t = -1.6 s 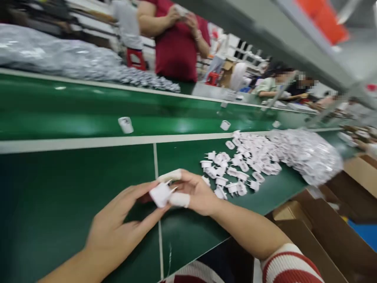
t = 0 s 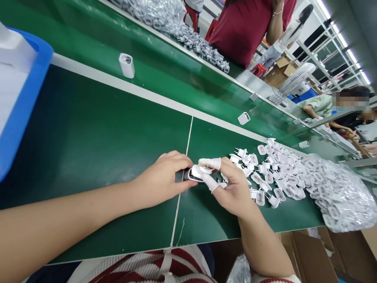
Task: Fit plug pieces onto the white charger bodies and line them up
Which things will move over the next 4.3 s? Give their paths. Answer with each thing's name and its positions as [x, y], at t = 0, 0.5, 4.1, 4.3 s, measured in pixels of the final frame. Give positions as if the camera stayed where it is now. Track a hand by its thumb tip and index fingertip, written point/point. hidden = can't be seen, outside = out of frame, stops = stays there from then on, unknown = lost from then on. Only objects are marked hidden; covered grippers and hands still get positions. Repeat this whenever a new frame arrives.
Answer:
white charger body: [127, 65] [127, 65] hidden [185, 138]
white two-pin plug piece: hidden hidden [210, 173] [219, 162]
white charger body: [244, 118] [244, 118] hidden [202, 142]
right hand: [204, 175]/[200, 163] [201, 176]/[193, 164] [217, 176]/[212, 167] [223, 170]/[221, 160]

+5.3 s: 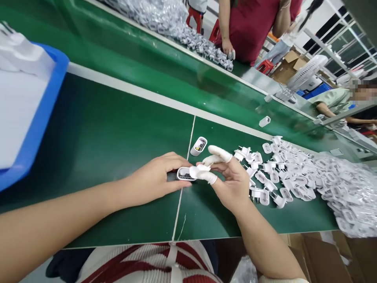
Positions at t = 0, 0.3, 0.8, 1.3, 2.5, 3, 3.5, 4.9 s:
white charger body: [186, 174] [181, 173] [182, 172] [188, 169] hidden outside hidden hidden
white two-pin plug piece: [199, 171] [184, 172] [185, 171] [191, 170] hidden outside hidden hidden
white charger body: [265, 121] [265, 121] [265, 121] [265, 121] [265, 121] [265, 121] [265, 121] [190, 182]
left hand: [192, 183]/[196, 170] [190, 179]/[192, 177] [190, 179]/[190, 177] [193, 180]/[194, 166] outside outside outside [203, 203]/[216, 196]
right hand: [198, 173]/[206, 155] [187, 173]/[183, 167] [194, 170]/[190, 176] [194, 168]/[192, 167] [201, 161]/[201, 151] [200, 162]/[197, 146] [215, 167]/[224, 145] [218, 163]/[228, 148]

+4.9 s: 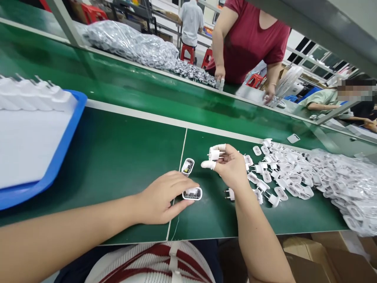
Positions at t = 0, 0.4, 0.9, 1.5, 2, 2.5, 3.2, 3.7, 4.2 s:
white charger body: [192, 193] [180, 168] [175, 172] [170, 173] [171, 174] [170, 175] hidden hidden hidden
white two-pin plug piece: [214, 155] [199, 157] [185, 173] [184, 176] [184, 176] [183, 176] hidden hidden hidden
left hand: [191, 200]/[202, 192] [188, 183]/[191, 168] [188, 186]/[187, 182] [187, 184]/[187, 181] [187, 184]/[188, 179] [188, 184]/[190, 177] outside unknown
right hand: [201, 163]/[212, 150] [202, 156]/[202, 154] [191, 177]/[182, 169] [193, 176]/[187, 179] [192, 178]/[187, 178] [196, 177]/[190, 180] [202, 163]/[204, 153] [234, 186]/[232, 179] [232, 177]/[229, 169]

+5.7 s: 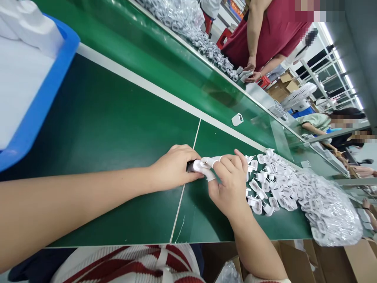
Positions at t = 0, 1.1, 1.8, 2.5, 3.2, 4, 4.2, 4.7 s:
right hand: [214, 170]/[208, 173] [218, 170]/[210, 169] [219, 170]/[207, 168] [216, 168]/[206, 168] [217, 175]/[206, 171] [231, 165]/[228, 154] [233, 164]/[231, 156] [229, 161]/[227, 157]

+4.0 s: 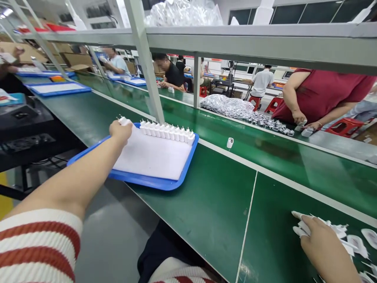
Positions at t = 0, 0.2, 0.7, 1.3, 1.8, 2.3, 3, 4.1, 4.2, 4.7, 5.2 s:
white charger body: [124, 123] [128, 124] [139, 127] hidden hidden hidden hidden hidden hidden hidden hidden
white two-pin plug piece: [124, 119] [128, 120] [139, 122] hidden hidden hidden hidden hidden hidden hidden hidden
white charger body: [230, 142] [230, 142] [230, 142] [254, 156] [285, 230] [262, 218] [258, 218] stops
white two-pin plug piece: [304, 226] [303, 228] [291, 217] [305, 222] [293, 219] [267, 219] [264, 218] [261, 217] stops
right hand: [304, 232]/[296, 216] [304, 228]/[300, 219] [291, 217]/[290, 215] [301, 216]/[292, 213] [291, 222]/[290, 215] [270, 228]/[269, 218] [272, 226]/[266, 217] [271, 226]/[267, 219] [272, 226]/[268, 221] [276, 227]/[272, 225] [280, 231]/[276, 229]

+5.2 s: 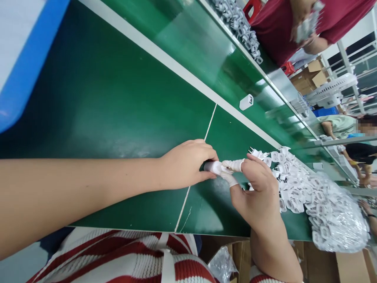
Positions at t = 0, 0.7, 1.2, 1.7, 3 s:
white charger body: [212, 167] [217, 176] hidden hidden hidden
white two-pin plug piece: [219, 167] [228, 181] hidden hidden hidden
white charger body: [246, 102] [246, 102] [246, 102] [246, 102] [240, 186]
white two-pin plug piece: hidden hidden hidden [249, 164] [246, 175]
left hand: [216, 176]/[215, 167] [214, 185]/[220, 172] unknown
right hand: [234, 175]/[233, 177] [238, 174]/[250, 149] unknown

